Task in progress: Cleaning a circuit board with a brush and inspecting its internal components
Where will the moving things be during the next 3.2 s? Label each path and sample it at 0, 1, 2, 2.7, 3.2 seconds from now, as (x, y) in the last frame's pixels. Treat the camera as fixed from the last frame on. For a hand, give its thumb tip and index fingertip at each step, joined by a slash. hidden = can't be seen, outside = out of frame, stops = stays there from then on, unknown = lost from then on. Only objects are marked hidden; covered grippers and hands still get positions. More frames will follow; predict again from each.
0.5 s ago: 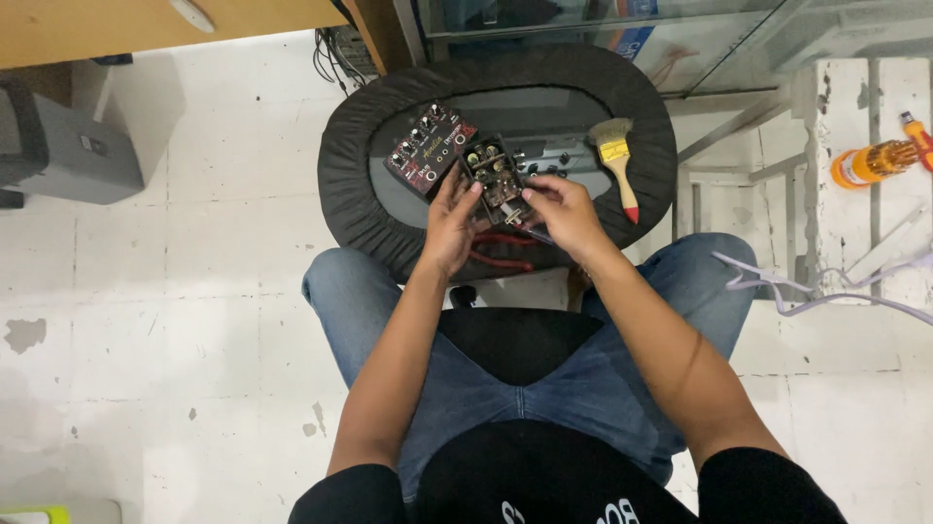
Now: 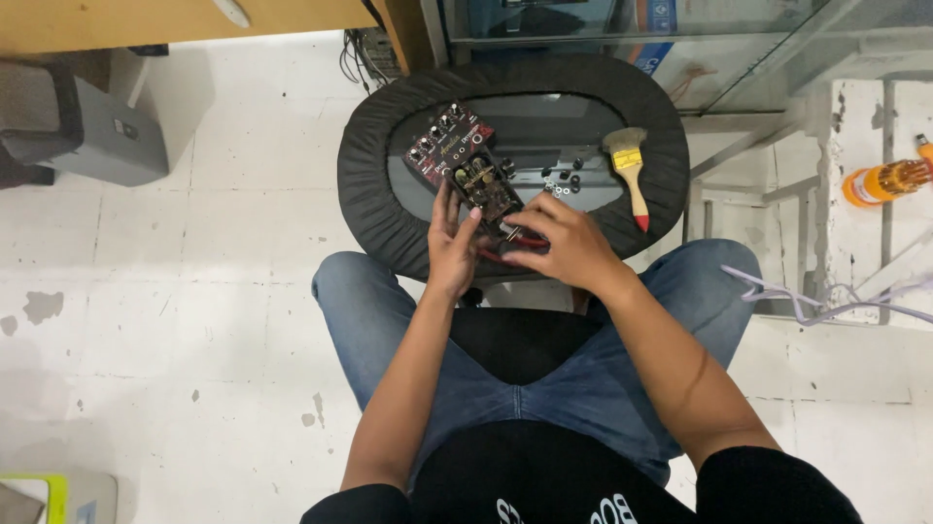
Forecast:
open black pedal case with circuit board: (487, 189) (495, 199) (474, 187) (474, 201) (472, 204)
left hand: (478, 207)/(443, 177) (482, 211)/(458, 181) (468, 208)/(434, 171) (470, 236)/(423, 182) (462, 246)/(429, 193)
right hand: (507, 254)/(507, 222) (524, 227)/(521, 206) (510, 224)/(497, 223) (514, 249)/(513, 252) (512, 262)/(520, 262)

